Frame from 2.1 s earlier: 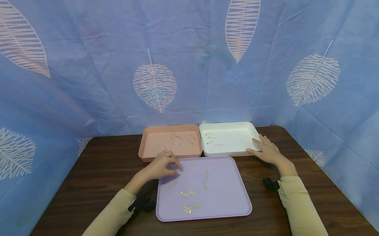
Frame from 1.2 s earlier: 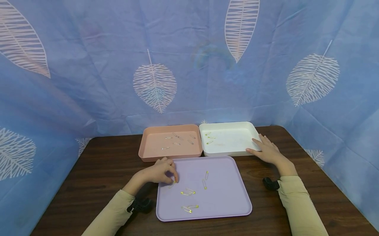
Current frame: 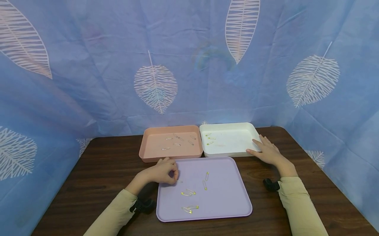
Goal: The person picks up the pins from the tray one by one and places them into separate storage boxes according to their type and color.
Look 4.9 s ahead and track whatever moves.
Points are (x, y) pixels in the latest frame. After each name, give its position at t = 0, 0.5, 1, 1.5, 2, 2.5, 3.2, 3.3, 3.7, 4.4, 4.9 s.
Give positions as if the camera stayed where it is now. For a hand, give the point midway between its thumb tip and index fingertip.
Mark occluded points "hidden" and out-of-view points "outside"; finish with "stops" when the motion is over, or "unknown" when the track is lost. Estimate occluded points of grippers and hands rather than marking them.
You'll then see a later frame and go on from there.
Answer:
gold safety pin: (179, 181) (183, 176) (191, 168) (202, 157) (210, 150) (218, 145) (222, 142) (222, 142) (222, 142) (220, 143) (218, 144)
left hand: (179, 182) (185, 176) (192, 167) (202, 158) (211, 149) (219, 145) (224, 142) (224, 142) (224, 142) (224, 140) (221, 142)

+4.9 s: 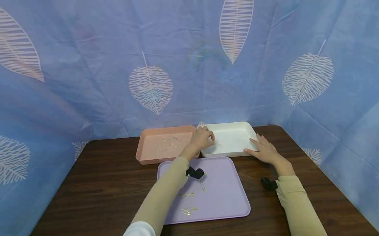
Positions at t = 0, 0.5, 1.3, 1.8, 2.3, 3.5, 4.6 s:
gold safety pin: (205, 176) (205, 176) (205, 176) (205, 176) (205, 176) (207, 173) (217, 155)
left hand: (218, 142) (214, 146) (209, 161) (210, 171) (210, 174) (206, 173) (217, 154)

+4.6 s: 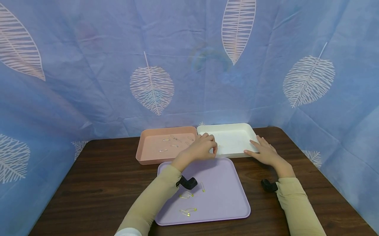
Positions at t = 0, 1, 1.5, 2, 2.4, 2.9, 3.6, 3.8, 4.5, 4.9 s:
gold safety pin: (217, 156) (222, 140) (220, 139) hidden hidden hidden (213, 139) stops
left hand: (218, 155) (222, 141) (222, 138) (223, 136) (222, 136) (218, 137) (211, 146) (209, 149) (203, 165) (204, 175)

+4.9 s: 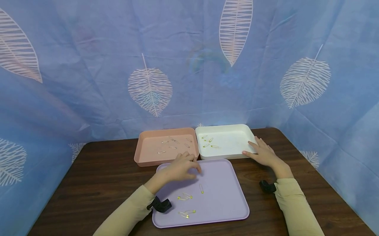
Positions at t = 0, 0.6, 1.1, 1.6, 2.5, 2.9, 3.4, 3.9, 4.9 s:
gold safety pin: (201, 189) (201, 189) (201, 189) (201, 187) (208, 167) (215, 158) (219, 150) (220, 144) (216, 143)
left hand: (203, 176) (205, 189) (202, 190) (201, 188) (209, 168) (215, 158) (221, 149) (222, 144) (222, 138)

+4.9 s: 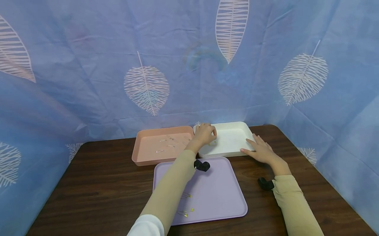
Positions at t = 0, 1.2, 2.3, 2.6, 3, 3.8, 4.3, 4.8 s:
left hand: (220, 136) (209, 145) (193, 163) (191, 171) (188, 184) (186, 195) (186, 196) (187, 192)

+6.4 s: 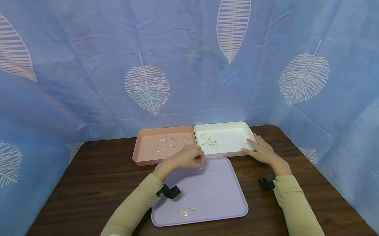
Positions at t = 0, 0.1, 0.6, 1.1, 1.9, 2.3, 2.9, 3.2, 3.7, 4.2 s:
gold safety pin: (205, 166) (207, 164) (212, 154) (217, 146) (222, 140) (222, 139) (221, 141) (220, 143) stops
left hand: (205, 165) (206, 163) (212, 153) (217, 147) (222, 142) (224, 140) (225, 139) (225, 141) (218, 145) (209, 153)

